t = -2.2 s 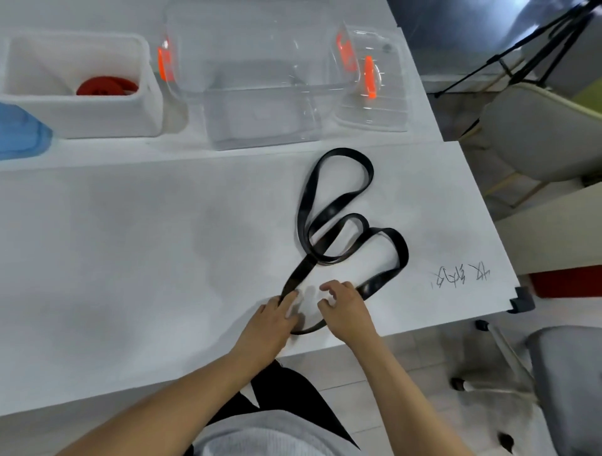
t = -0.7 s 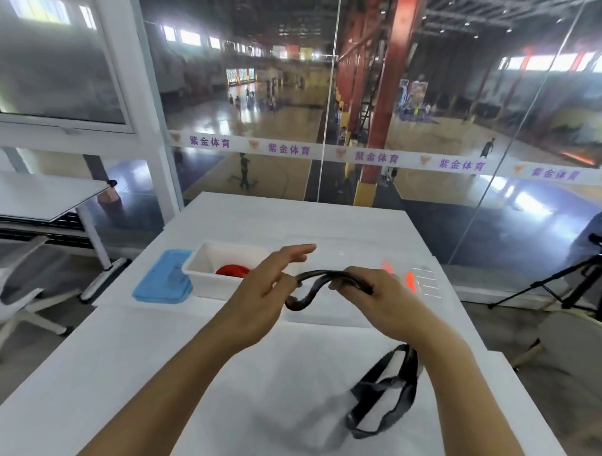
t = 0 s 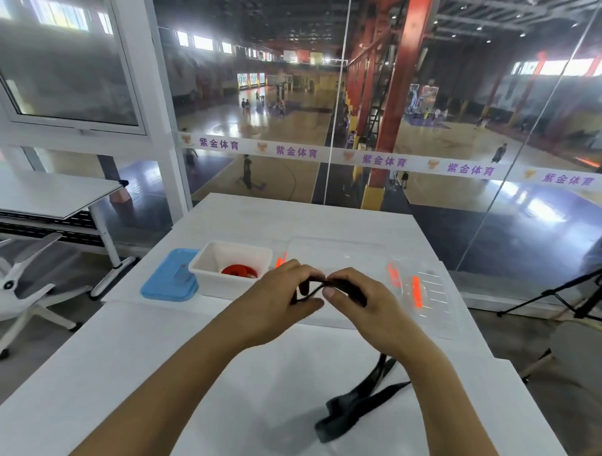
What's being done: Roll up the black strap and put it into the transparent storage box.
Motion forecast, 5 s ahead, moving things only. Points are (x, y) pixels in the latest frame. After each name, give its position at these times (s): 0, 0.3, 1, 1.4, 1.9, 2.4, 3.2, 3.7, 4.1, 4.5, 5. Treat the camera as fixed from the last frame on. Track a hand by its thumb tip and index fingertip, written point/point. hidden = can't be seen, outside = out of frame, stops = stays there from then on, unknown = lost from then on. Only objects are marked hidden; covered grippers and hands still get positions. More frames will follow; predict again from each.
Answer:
black strap: (343, 290) (345, 290) (329, 281) (330, 292) (334, 293) (338, 298) (333, 293) (322, 294) (322, 305) (326, 291) (314, 322)
left hand: (323, 298)/(330, 278) (323, 291)/(329, 305) (317, 269)/(328, 274) (316, 276)/(330, 287) (313, 279)/(324, 278) (319, 296)/(330, 299) (320, 289)/(329, 284) (320, 283)/(326, 289) (317, 296)/(324, 290) (315, 275)/(324, 277) (315, 315)/(326, 306)
right hand: (325, 289)/(324, 285) (333, 290)/(333, 295) (311, 311)/(322, 256) (329, 299)/(321, 267) (322, 306)/(320, 267) (333, 306)/(326, 279) (330, 295)/(320, 273) (312, 303)/(310, 265) (313, 318)/(312, 268) (310, 304)/(328, 266) (311, 331)/(297, 286)

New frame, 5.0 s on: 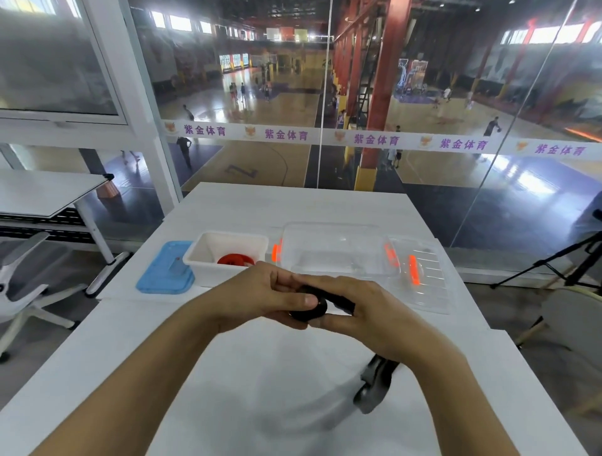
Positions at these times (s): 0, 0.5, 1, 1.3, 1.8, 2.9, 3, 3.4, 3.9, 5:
black strap: (314, 307) (324, 267) (330, 280) (322, 316) (330, 301) (327, 302) (330, 295) (327, 270) (325, 303) (333, 289)
left hand: (315, 300)/(325, 290) (321, 259)/(328, 252) (326, 272)/(333, 278) (321, 304)/(333, 294) (324, 290)/(332, 281) (326, 295)/(337, 287) (326, 289)/(335, 278) (320, 260)/(328, 261) (321, 286)/(331, 284) (333, 280)/(339, 281)
right hand: (311, 316)/(295, 272) (322, 297)/(336, 254) (321, 293)/(334, 252) (323, 326)/(302, 277) (327, 323)/(328, 283) (320, 322)/(315, 259) (320, 318)/(324, 258) (313, 305)/(342, 247) (326, 321)/(321, 270) (307, 311)/(348, 254)

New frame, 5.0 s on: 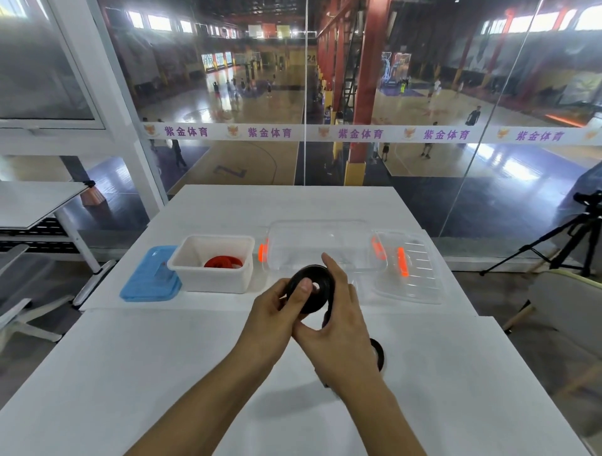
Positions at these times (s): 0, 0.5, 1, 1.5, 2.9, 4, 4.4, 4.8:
black strap: (311, 289) (312, 334) (323, 305) (323, 286) (314, 274) (314, 264) (314, 299) (305, 319)
left hand: (311, 280)/(319, 279) (313, 319)/(320, 305) (320, 304)/(323, 281) (314, 273)/(320, 266) (315, 259)/(314, 258) (311, 254)/(324, 253) (316, 284)/(323, 280) (314, 281)/(320, 297)
right hand: (286, 312)/(325, 251) (306, 363)/(293, 282) (309, 342)/(311, 260) (297, 307)/(325, 251) (288, 299)/(325, 243) (289, 298)/(338, 230) (309, 330)/(312, 248) (297, 361)/(303, 269)

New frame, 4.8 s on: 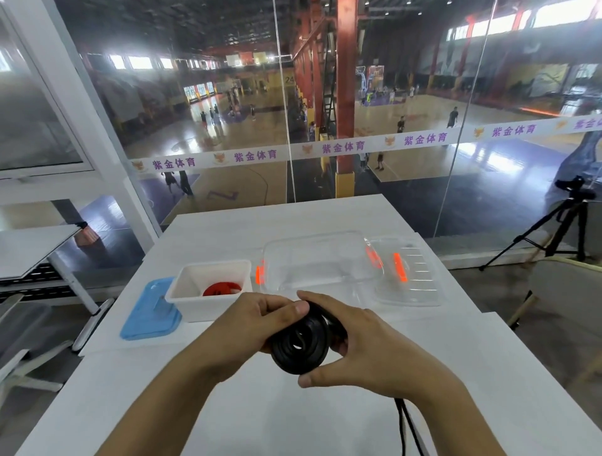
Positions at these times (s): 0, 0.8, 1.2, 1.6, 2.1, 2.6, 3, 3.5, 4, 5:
black strap: (302, 340) (296, 281) (309, 302) (315, 346) (319, 330) (317, 308) (308, 354) (304, 331) (323, 312) (300, 310)
left hand: (307, 301)/(315, 316) (278, 252)/(293, 264) (285, 285)/(309, 293) (311, 324)/(322, 328) (309, 324)/(318, 312) (308, 305)/(317, 303) (302, 323)/(312, 322) (301, 301)/(306, 299) (303, 296)/(316, 297) (288, 292)/(298, 293)
right hand: (298, 384)/(296, 290) (298, 336)/(314, 260) (300, 336)/(316, 269) (330, 380)/(310, 308) (326, 378)/(319, 294) (300, 347)/(334, 276) (311, 397)/(303, 314) (316, 384)/(317, 299) (303, 349)/(336, 280) (300, 378)/(328, 278)

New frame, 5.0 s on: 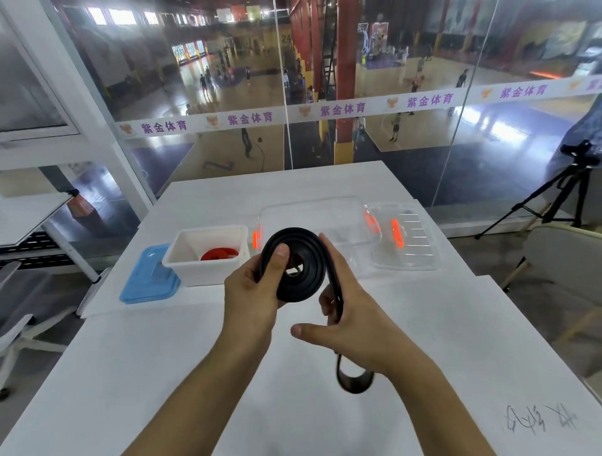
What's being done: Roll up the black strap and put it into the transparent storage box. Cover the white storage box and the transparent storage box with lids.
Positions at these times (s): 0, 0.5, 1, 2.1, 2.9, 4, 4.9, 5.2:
black strap: (294, 264) (308, 293) (292, 295) (303, 228) (310, 246) stops
left hand: (282, 246)/(293, 247) (297, 278)/(305, 279) (293, 281)/(291, 279) (288, 227)/(291, 233) (300, 247)/(302, 250) (266, 251)/(266, 242) (153, 307)/(154, 300) (143, 316)/(146, 307)
right hand: (295, 330)/(323, 231) (312, 334)/(309, 256) (316, 325)/(307, 266) (303, 220)/(309, 220) (315, 242)/(320, 240) (301, 246)/(299, 230) (186, 286)/(183, 275) (167, 294)/(165, 285)

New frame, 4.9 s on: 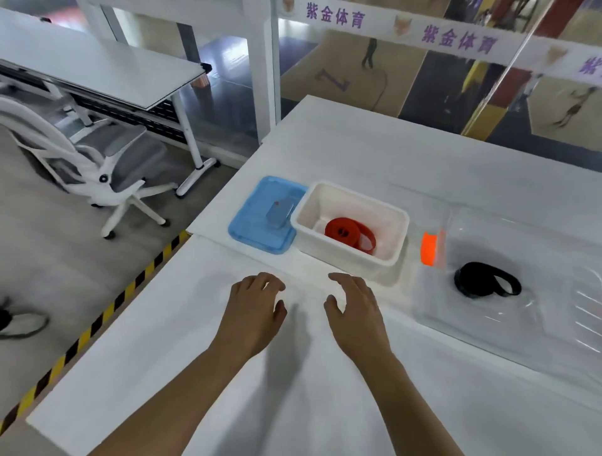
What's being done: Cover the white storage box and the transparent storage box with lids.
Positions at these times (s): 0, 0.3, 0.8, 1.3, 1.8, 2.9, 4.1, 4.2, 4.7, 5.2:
blue lid with orange handle: (269, 214) (269, 214) (269, 214) (267, 213) (248, 161) (343, 217) (349, 219) (349, 218) (347, 213) (347, 213)
left hand: (279, 302)/(281, 289) (253, 282)/(257, 271) (247, 264)/(255, 248) (243, 253)/(252, 242) (228, 190)/(225, 188) (293, 192)/(288, 188) (299, 213)/(298, 194) (300, 212)/(298, 194) (316, 210)/(318, 197) (382, 231)/(383, 218)
right hand: (331, 298)/(329, 274) (290, 273)/(289, 256) (281, 259)/(282, 246) (285, 257)/(285, 242) (286, 236)/(284, 218) (390, 243)/(392, 239) (388, 249)/(402, 241) (389, 250)/(402, 240) (376, 238)/(389, 220) (415, 253)/(431, 229)

